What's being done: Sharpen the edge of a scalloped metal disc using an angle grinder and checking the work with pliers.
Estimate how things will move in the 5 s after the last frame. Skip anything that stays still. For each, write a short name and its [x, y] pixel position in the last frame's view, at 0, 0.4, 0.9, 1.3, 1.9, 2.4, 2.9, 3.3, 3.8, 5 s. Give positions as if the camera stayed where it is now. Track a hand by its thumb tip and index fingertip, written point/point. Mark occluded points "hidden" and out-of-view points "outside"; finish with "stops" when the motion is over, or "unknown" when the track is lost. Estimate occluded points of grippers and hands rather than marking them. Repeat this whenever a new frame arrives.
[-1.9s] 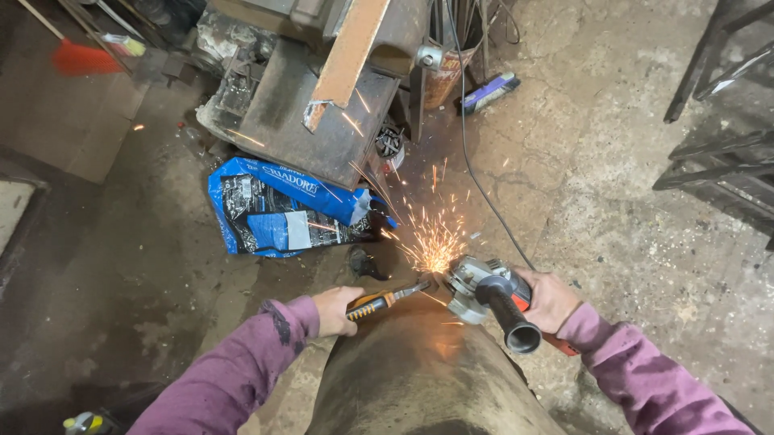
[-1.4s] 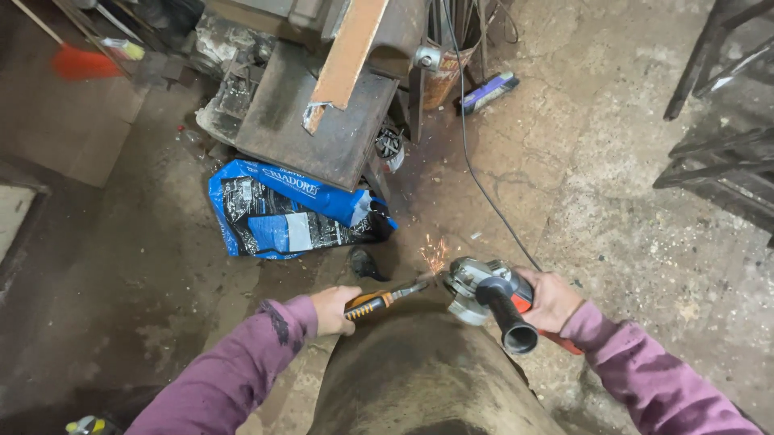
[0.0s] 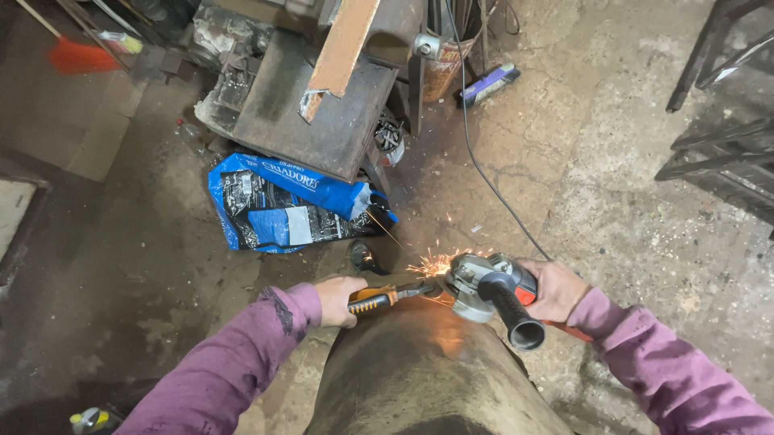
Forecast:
angle grinder with black side handle: [502, 284] [509, 277] [502, 282] [501, 283] [495, 283] [499, 264] [486, 263] [487, 260] [484, 263] [501, 260]
pliers with orange and black handles: [391, 295] [383, 288] [384, 290] [385, 290] [384, 289] [366, 264] [377, 258] [384, 253] [399, 253] [385, 230]
small round metal piece: [437, 285] [428, 275] [430, 281] [430, 283] [428, 289] [411, 247] [420, 233] [422, 220] [434, 212] [424, 203]
left hand: [353, 323]/[360, 299] [347, 316]/[355, 292] [346, 314]/[355, 288] [345, 315]/[353, 292] [346, 306]/[353, 286] [336, 294]/[346, 262] [351, 292]/[358, 253] [363, 297]/[367, 280] [386, 300]/[386, 276] [376, 268]/[357, 240]
right hand: [509, 313]/[504, 268] [519, 308]/[512, 267] [511, 311]/[503, 264] [511, 312]/[501, 265] [511, 314]/[497, 269] [500, 297]/[499, 263] [478, 299]/[486, 265] [473, 295]/[485, 262] [470, 292]/[487, 263] [484, 288]/[496, 260]

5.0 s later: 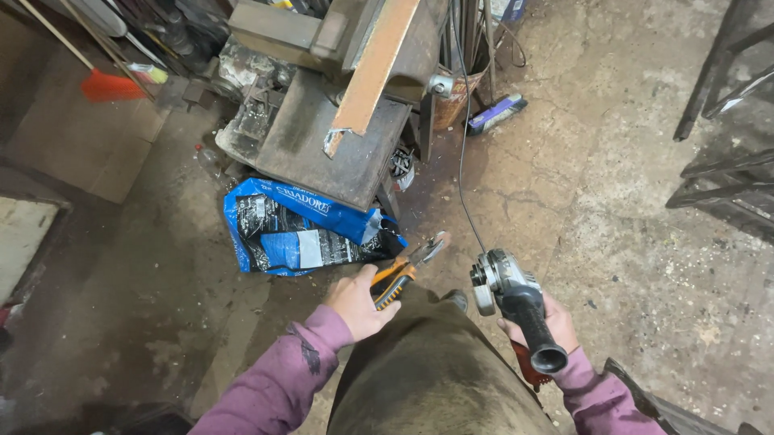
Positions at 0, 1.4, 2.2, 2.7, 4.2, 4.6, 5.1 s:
angle grinder with black side handle: [518, 296] [489, 281] [492, 274] [494, 276] [490, 283] [495, 283] [495, 274]
pliers with orange and black handles: [404, 266] [314, 200] [297, 200] [314, 216] [326, 197] [327, 205] [343, 252]
small round metal piece: [441, 239] [309, 163] [333, 165] stops
left hand: [395, 304]/[376, 275] [287, 215]/[285, 196] [294, 234]/[271, 216] [308, 248]/[285, 227] [319, 223]/[305, 212] [319, 230]/[304, 219] [347, 286]/[345, 278]
right hand: [501, 325]/[512, 295] [474, 313]/[484, 289] [476, 309]/[486, 282] [477, 308]/[489, 285] [474, 316]/[485, 288] [478, 314]/[489, 286] [477, 303]/[492, 277]

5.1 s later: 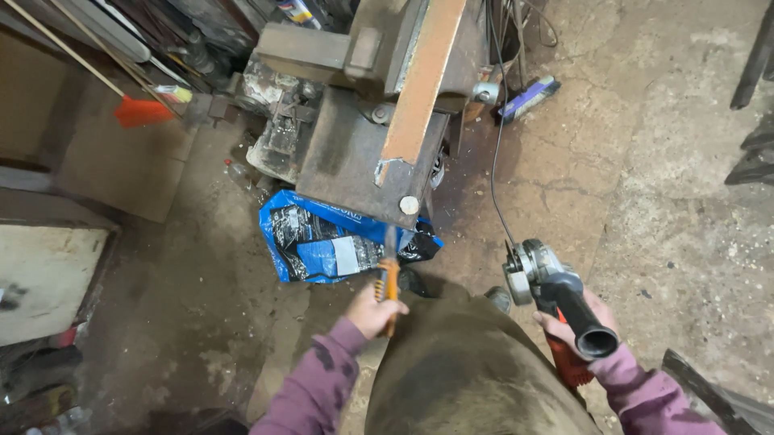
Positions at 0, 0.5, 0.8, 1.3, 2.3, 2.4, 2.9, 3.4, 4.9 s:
angle grinder with black side handle: [555, 285] [573, 237] [583, 216] [575, 215] [514, 236] [514, 243] [523, 241] [529, 241] [531, 249]
pliers with orange and black handles: [389, 268] [422, 257] [425, 249] [427, 250] [450, 272] [450, 275] [458, 276] [458, 283] [457, 283]
small round metal piece: [409, 205] [409, 205] [423, 196] [436, 194] [455, 197] [455, 200] [478, 203] [481, 212] [475, 224]
left hand: [398, 303]/[394, 295] [434, 282]/[422, 273] [441, 272]/[428, 268] [450, 274]/[442, 276] [467, 306]/[460, 292] [470, 307]/[466, 292] [476, 315]/[474, 298] [469, 319]/[466, 298] [465, 318]/[450, 298]
right hand: [539, 318]/[551, 288] [567, 272]/[567, 242] [582, 255]/[577, 225] [579, 253]/[572, 223] [519, 262]/[528, 229] [519, 267]/[528, 235] [522, 268]/[534, 238] [530, 270]/[536, 233] [532, 277]/[543, 245]

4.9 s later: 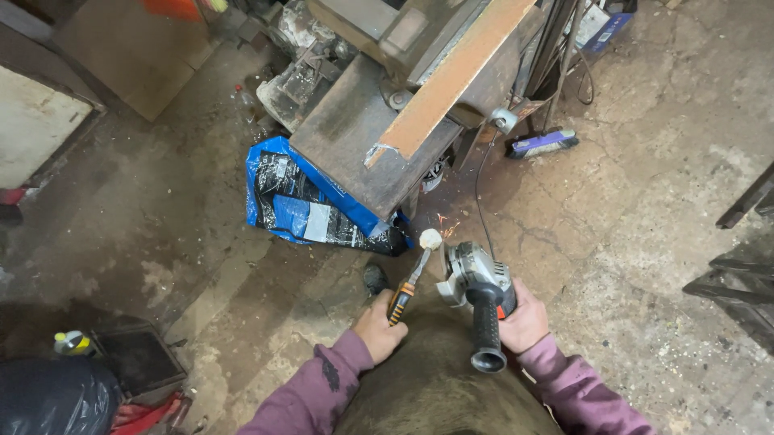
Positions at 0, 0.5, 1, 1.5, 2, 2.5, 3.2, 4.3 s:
pliers with orange and black handles: [406, 289] [393, 282] [394, 280] [393, 280] [391, 283] [390, 290] [377, 289] [346, 267]
small round metal piece: [431, 239] [430, 239] [428, 238] [428, 237] [426, 241] [427, 250] [422, 263] [407, 259]
left hand: [400, 324]/[394, 300] [381, 313]/[377, 282] [380, 312]/[375, 280] [380, 313]/[375, 280] [377, 315]/[373, 284] [374, 323]/[373, 295] [354, 318]/[354, 304] [318, 281]/[313, 258]
right hand: [477, 310]/[499, 283] [479, 314]/[490, 286] [478, 311]/[491, 281] [477, 312]/[488, 280] [477, 313]/[495, 283] [491, 308]/[509, 267] [501, 311]/[511, 261] [507, 313]/[521, 270]

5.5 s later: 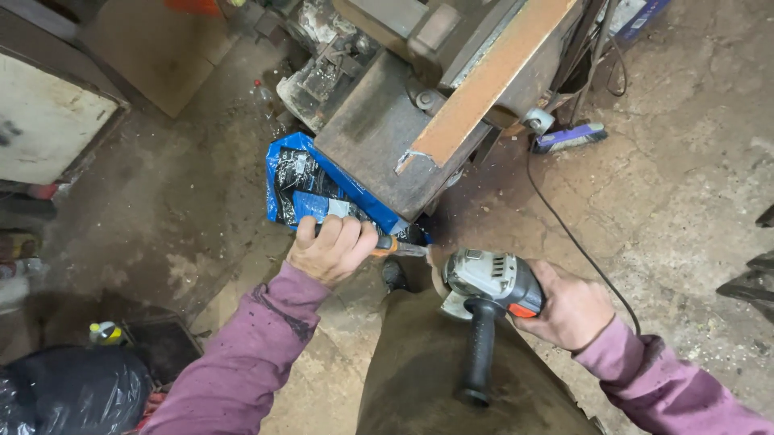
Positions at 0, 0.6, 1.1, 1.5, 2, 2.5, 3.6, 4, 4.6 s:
angle grinder with black side handle: [498, 283] [505, 279] [503, 267] [496, 262] [493, 264] [505, 268] [529, 268] [736, 162] outside
pliers with orange and black handles: [387, 245] [375, 240] [385, 268] [390, 275] [389, 273] [389, 275] [308, 330] [289, 289] [353, 297]
small round metal piece: [433, 254] [428, 234] [429, 236] [431, 242] [430, 243] [428, 243] [336, 279] [312, 241] [341, 239]
left hand: [363, 238]/[365, 225] [346, 246]/[348, 227] [377, 293]/[367, 280] [376, 304]/[366, 296] [374, 301]/[364, 295] [375, 306]/[360, 302] [303, 355]/[303, 356] [290, 315]/[286, 321] [373, 315]/[367, 320]
right hand: [513, 320]/[524, 262] [518, 315]/[530, 260] [517, 300]/[531, 253] [510, 293]/[528, 249] [516, 299]/[529, 252] [524, 301]/[536, 254] [528, 298]/[530, 266] [680, 192]/[769, 176] [576, 40]/[594, 23]

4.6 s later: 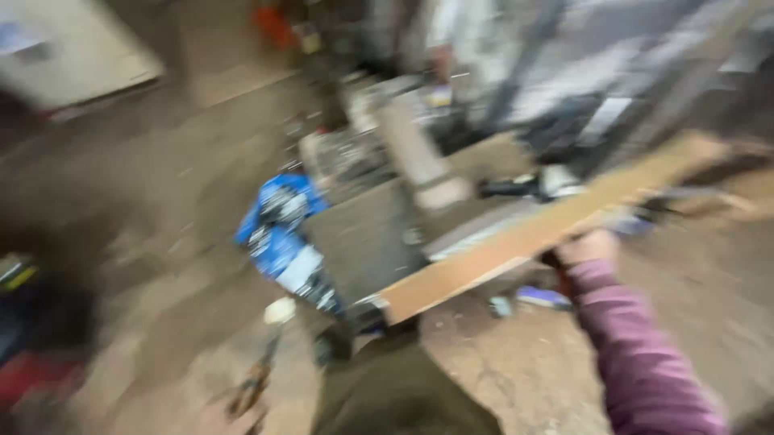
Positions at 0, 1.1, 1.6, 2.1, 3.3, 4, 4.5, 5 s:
pliers with orange and black handles: [258, 377] outside outside outside outside outside outside outside
small round metal piece: [279, 312] outside outside outside outside outside outside outside
left hand: [264, 407]/[258, 407] outside outside outside outside outside outside outside
right hand: [560, 244]/[578, 238] [357, 361]/[367, 349] outside unknown

